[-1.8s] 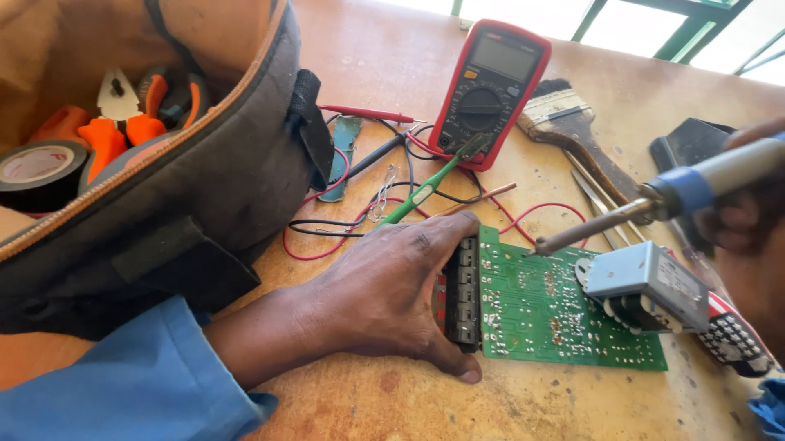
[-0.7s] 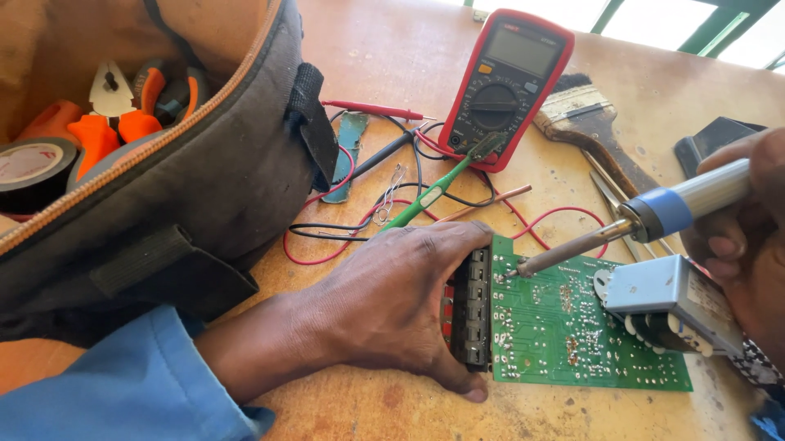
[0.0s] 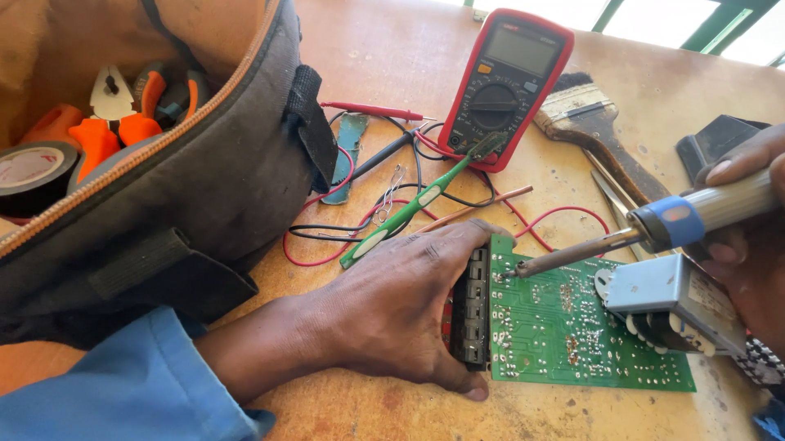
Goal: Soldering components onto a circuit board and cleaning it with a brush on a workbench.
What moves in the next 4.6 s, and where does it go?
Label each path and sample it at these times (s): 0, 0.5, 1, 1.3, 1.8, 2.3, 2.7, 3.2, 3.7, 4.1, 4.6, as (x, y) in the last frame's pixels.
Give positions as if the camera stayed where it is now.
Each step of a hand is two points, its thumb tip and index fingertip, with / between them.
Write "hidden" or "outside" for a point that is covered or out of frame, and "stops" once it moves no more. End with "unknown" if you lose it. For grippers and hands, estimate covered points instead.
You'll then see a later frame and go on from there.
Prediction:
blue and grey soldering iron: (672, 223) (686, 211) (677, 226) (691, 230) (699, 231) (700, 223) (696, 217) (699, 229) (707, 237) (724, 230) (668, 232)
black and red terminal block: (471, 306) (471, 304) (469, 308) (472, 309) (474, 311) (474, 313) (475, 311) (474, 313) (470, 313) (464, 308) (444, 253)
left hand: (480, 400)/(498, 257) (470, 394)/(497, 257) (471, 402)/(496, 261) (469, 407)/(518, 241) (470, 408)/(527, 238) (471, 406)/(515, 245) (476, 409)/(513, 245) (479, 411)/(512, 246) (465, 412)/(514, 245) (453, 402)/(495, 254) (460, 355)/(479, 196)
right hand: (766, 162)/(716, 184) outside/(725, 176) (770, 170)/(723, 190) outside/(737, 190) outside/(742, 191) outside/(749, 187) outside/(742, 181) outside/(753, 192) outside/(752, 215) outside/(759, 200) outside/(716, 213)

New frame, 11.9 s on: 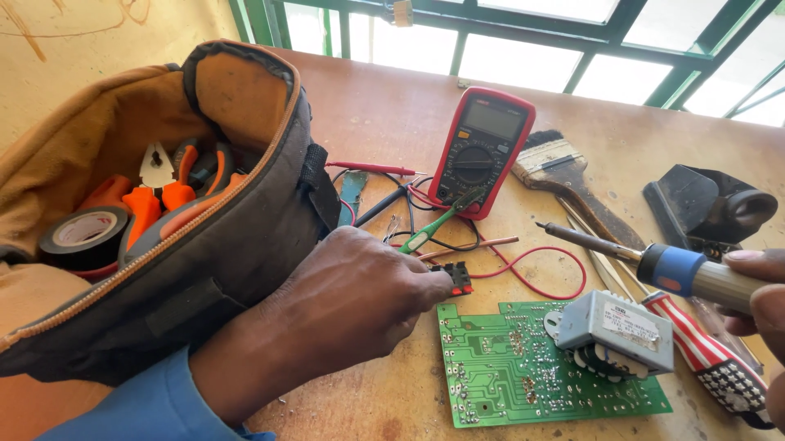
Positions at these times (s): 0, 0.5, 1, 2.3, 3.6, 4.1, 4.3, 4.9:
green circuit board: (546, 364) (546, 364) (546, 364) (546, 364) (551, 363) (522, 269) (495, 265) (494, 267)
black and red terminal block: (450, 279) (419, 283) (415, 282) hidden (377, 314) stops
grey metal transformer: (613, 334) (613, 334) (613, 334) (613, 334) (652, 281) (673, 282) stops
left hand: (404, 301)/(410, 303) (413, 311)/(386, 293) (414, 309)/(374, 299) outside/(471, 331) (492, 432)/(491, 360) (433, 239)/(416, 303) (404, 211)/(448, 275) (398, 208)/(442, 266)

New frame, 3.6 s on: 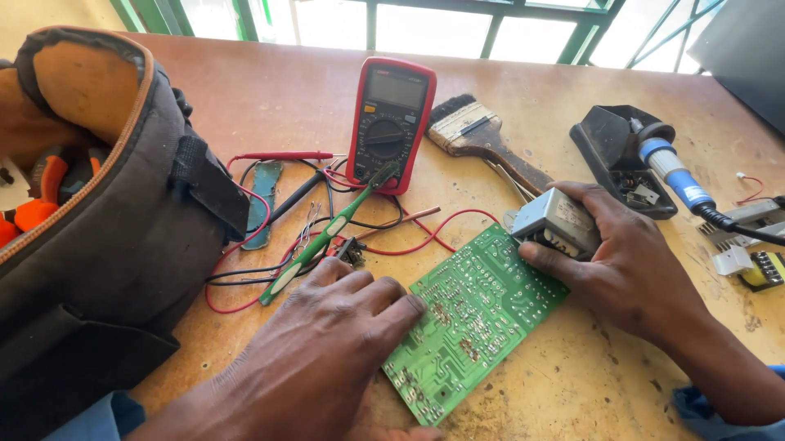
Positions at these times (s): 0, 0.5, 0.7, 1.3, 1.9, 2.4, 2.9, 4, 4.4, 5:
green circuit board: (472, 321) (428, 235) (408, 236) (412, 237) (411, 260) (451, 266) (421, 274) (453, 351) (447, 360) (445, 377)
left hand: (423, 399)/(419, 329) (331, 218)/(329, 288) (301, 193)/(366, 253) (297, 191)/(361, 245) (293, 197)/(363, 256) (355, 281)/(372, 273) (316, 232)/(365, 269) outside/(412, 342) (423, 351)/(396, 313) (376, 279)/(360, 242)
right hand: (523, 251)/(549, 188) (568, 219)/(533, 191) (531, 243)/(516, 187) (529, 234)/(522, 173) (523, 240)/(525, 216) (528, 247)/(530, 224) (530, 257)/(534, 236) (509, 294)/(480, 262) (526, 288)/(469, 271) (506, 297)/(474, 272)

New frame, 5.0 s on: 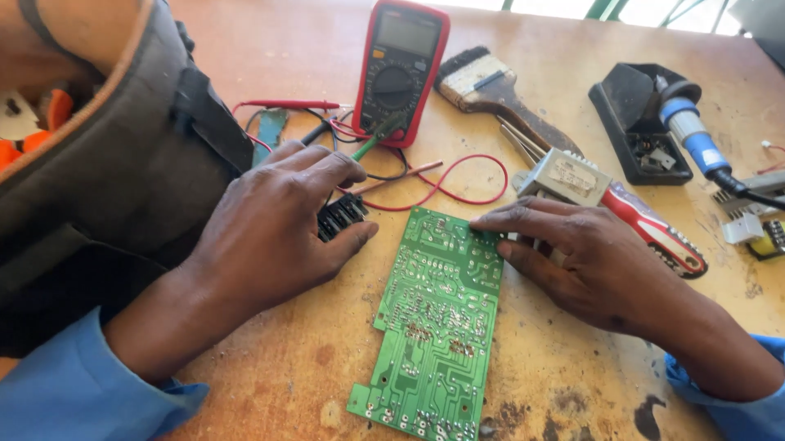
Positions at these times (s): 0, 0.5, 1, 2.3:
green toothbrush: (363, 149) (349, 163) (341, 183) (321, 232)
left hand: (374, 226)/(359, 188) (366, 229)/(362, 164) (358, 220)/(361, 158) (347, 247)/(335, 209)
right hand: (502, 249)/(473, 225) (496, 249)/(469, 224) (497, 246)/(470, 223) (429, 162)/(426, 158)

